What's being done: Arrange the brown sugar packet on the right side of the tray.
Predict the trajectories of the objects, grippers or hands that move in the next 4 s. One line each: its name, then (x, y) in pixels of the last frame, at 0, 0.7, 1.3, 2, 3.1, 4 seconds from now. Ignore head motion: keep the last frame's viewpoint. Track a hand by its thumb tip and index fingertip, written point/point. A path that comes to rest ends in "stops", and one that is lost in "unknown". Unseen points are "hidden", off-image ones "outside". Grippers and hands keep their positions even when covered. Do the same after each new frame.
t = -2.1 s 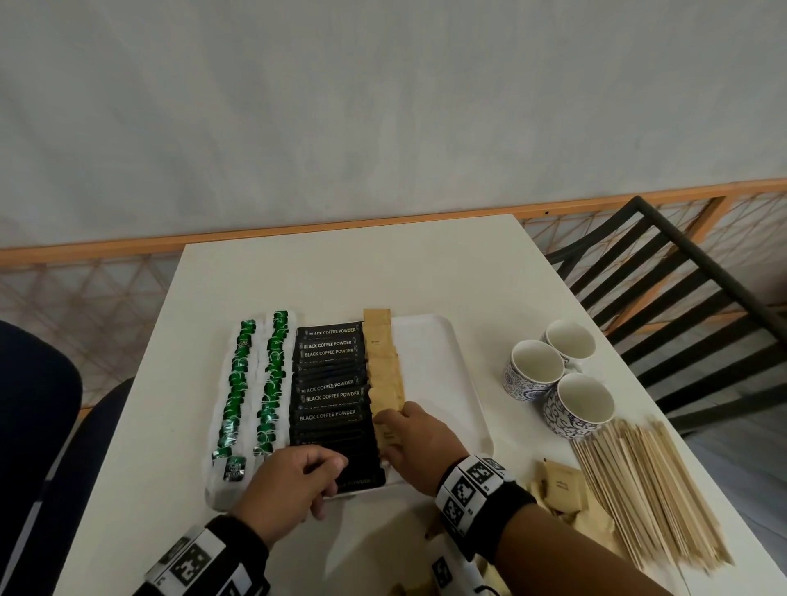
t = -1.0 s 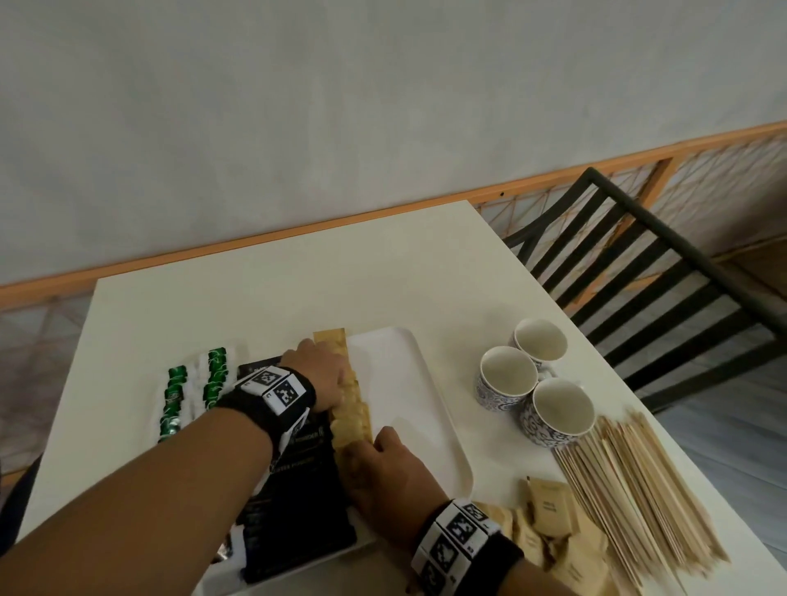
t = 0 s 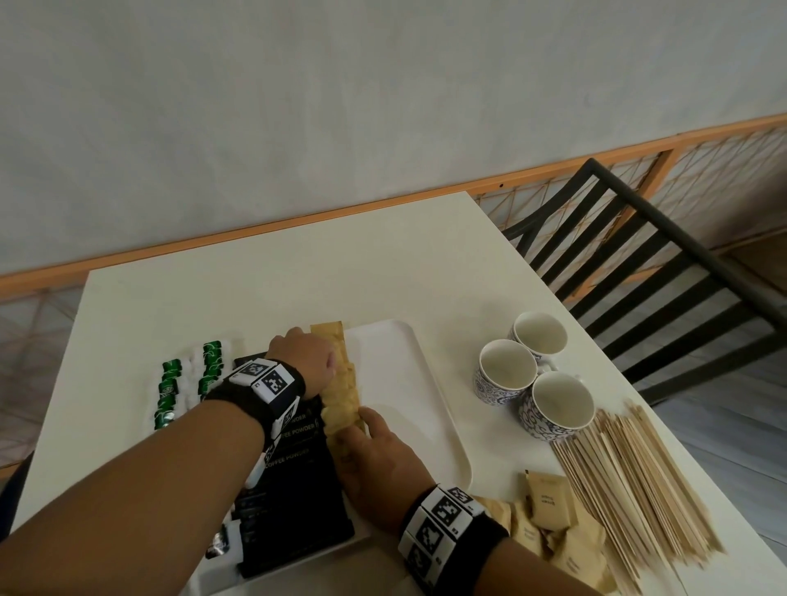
brown sugar packet: (342, 419) (341, 418) (341, 420) (351, 454) stops
left hand: (331, 362)/(333, 372) (330, 360)/(333, 367) (317, 347)/(321, 347) (365, 565)/(358, 550) outside outside/(343, 576)
right hand: (336, 461)/(334, 433) (342, 460)/(339, 433) (342, 468)/(339, 426) (432, 573)/(417, 525) outside (373, 465)/(396, 480)

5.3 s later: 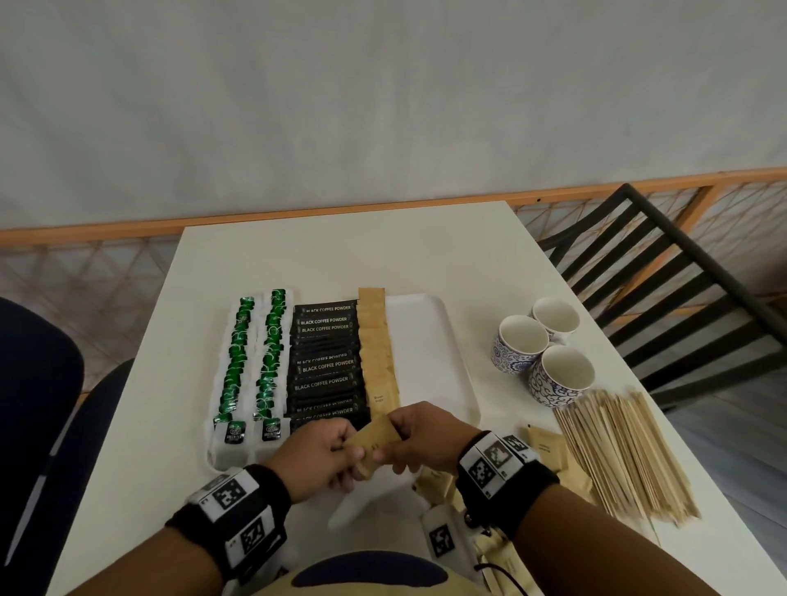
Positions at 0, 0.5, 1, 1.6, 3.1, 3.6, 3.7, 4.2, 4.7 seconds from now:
brown sugar packet: (373, 442) (383, 472) (389, 413) (387, 417) (383, 392) hidden hidden hidden hidden
brown sugar packet: hidden hidden hidden hidden (389, 428) (405, 418) (404, 419) (396, 427) (391, 424)
left hand: (359, 450)/(356, 456) (371, 437)/(362, 450) (358, 438)/(361, 440) (354, 489)/(383, 441) (374, 416)/(356, 448) (380, 467)/(388, 450) (381, 465)/(386, 450) (360, 443)/(371, 428) (363, 467)/(382, 445)
right hand: (373, 458)/(380, 453) (369, 462)/(388, 458) (385, 405)/(410, 412) (387, 404)/(398, 383) (385, 434)/(389, 430) (417, 408)/(415, 408) (413, 413)/(412, 407) (390, 414)/(391, 397) (438, 441)/(427, 430)

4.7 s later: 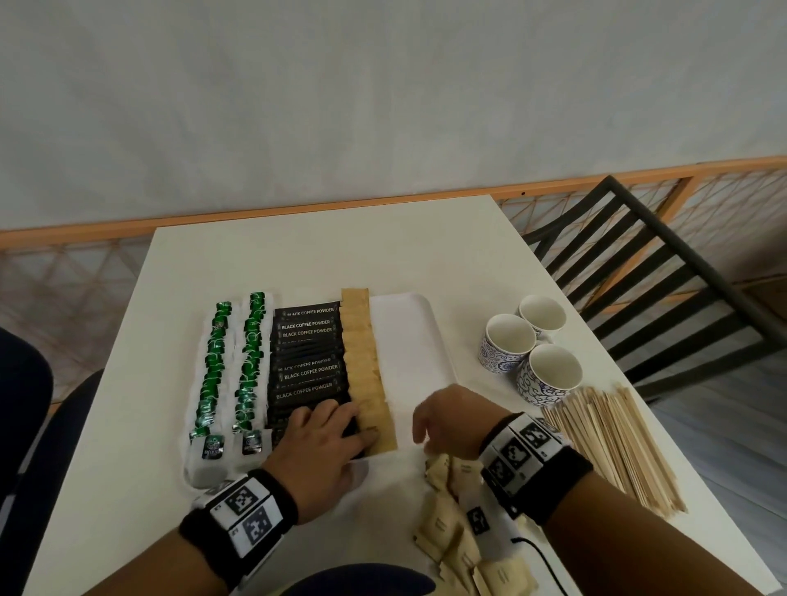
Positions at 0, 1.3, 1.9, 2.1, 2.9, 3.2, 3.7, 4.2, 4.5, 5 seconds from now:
brown sugar packet: hidden hidden (415, 489) (398, 436) (393, 424) (389, 432) (380, 429) stops
left hand: (349, 478)/(369, 453) (346, 494)/(363, 478) (351, 484)/(360, 474) (350, 474)/(358, 464) (354, 466)/(364, 454) (351, 459)/(355, 455) (342, 432)/(372, 386) (327, 507)/(364, 476) (327, 521)/(359, 491) (326, 507)/(351, 487)
right hand: (426, 447)/(414, 436) (446, 468)/(431, 468) (423, 489)/(415, 473) (398, 429)/(397, 423) (402, 421)/(405, 415) (391, 427)/(398, 423) (381, 425)/(396, 416) (457, 571)/(436, 518) (452, 581)/(420, 546) (456, 527)/(441, 497)

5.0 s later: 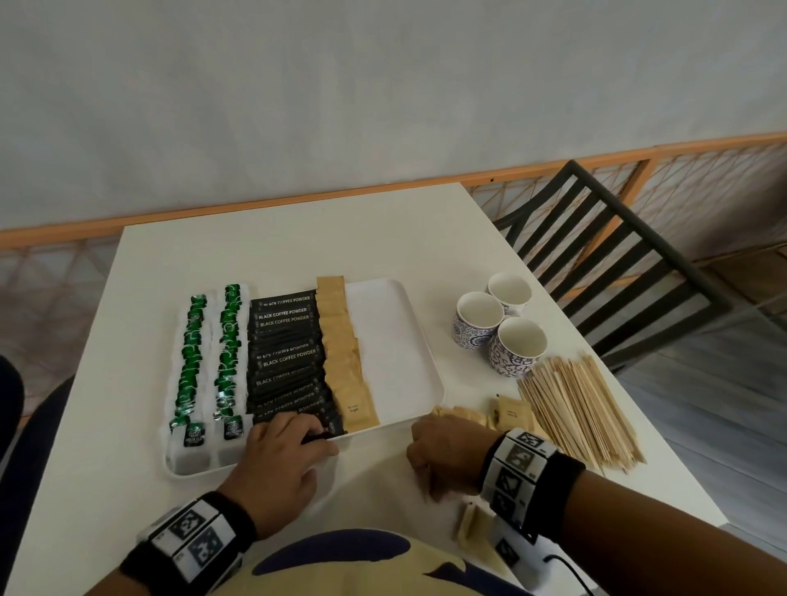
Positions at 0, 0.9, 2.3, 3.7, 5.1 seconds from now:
brown sugar packet: hidden (382, 444) (376, 402) (357, 411) (357, 411)
left hand: (308, 481)/(332, 463) (345, 436)/(347, 442) (332, 436)/(347, 433) (315, 416)/(321, 406) (324, 352)/(325, 340)
right hand: (435, 492)/(420, 466) (388, 445)/(372, 428) (379, 394)/(381, 389) (369, 376)/(371, 362) (359, 318)/(361, 315)

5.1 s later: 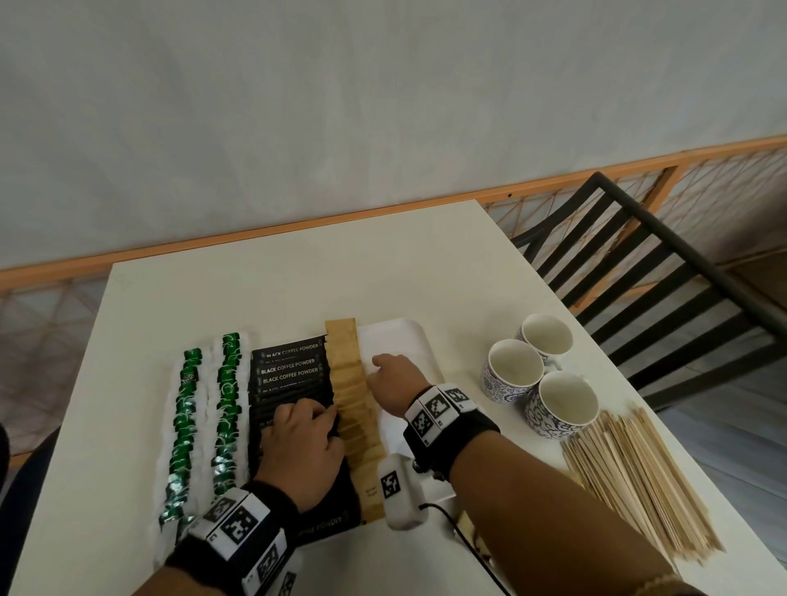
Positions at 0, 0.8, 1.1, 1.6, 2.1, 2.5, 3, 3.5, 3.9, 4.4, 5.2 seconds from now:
brown sugar packet: hidden outside outside outside outside (375, 535) (349, 497) (347, 461) (325, 433) (306, 407) (319, 388)
brown sugar packet: hidden (498, 520) (498, 520) (498, 520) (498, 520) (498, 520) (486, 509) (409, 475) (363, 420) (376, 334) (369, 321)
left hand: (338, 428)/(337, 399) (305, 526)/(320, 533) outside outside outside/(415, 592) (382, 538)/(387, 551) (337, 498)/(363, 496) (340, 472)/(369, 474) (343, 436)/(361, 450) (305, 416)/(326, 400) (312, 397)/(281, 347)
right hand: (375, 372)/(376, 363) (471, 445)/(452, 429) outside/(555, 552) outside outside/(434, 585) (484, 533)/(485, 467) (484, 519)/(473, 479) (426, 458)/(414, 467) (364, 429)/(370, 429) (383, 329)/(390, 336) (313, 373)/(329, 390)

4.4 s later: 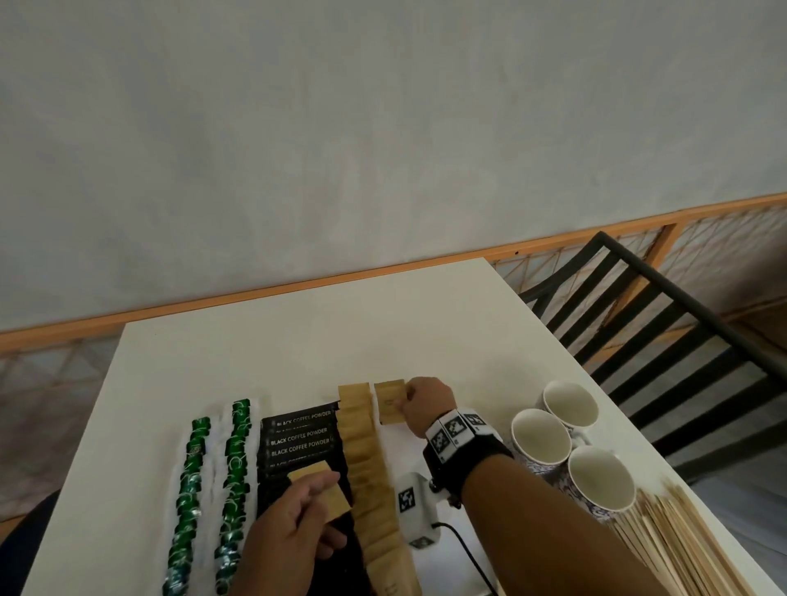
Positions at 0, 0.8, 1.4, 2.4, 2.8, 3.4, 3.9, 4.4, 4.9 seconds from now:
brown sugar packet: (321, 489) (336, 469) (387, 406) (382, 400) stops
brown sugar packet: (391, 401) (383, 387) stops
brown sugar packet: hidden hidden hidden outside outside outside outside (413, 516) (393, 415)
small stack of brown sugar packets: hidden hidden hidden outside outside outside outside (383, 536) (332, 483)
left hand: (320, 500)/(343, 481) (328, 478)/(297, 422) (330, 511)/(310, 459) outside outside outside outside (402, 521)/(403, 533) (337, 489)/(327, 454)
right hand: (398, 396)/(406, 403) (330, 451)/(347, 471) (392, 402)/(409, 414) outside outside outside outside (414, 513)/(438, 528) (413, 422)/(409, 430)

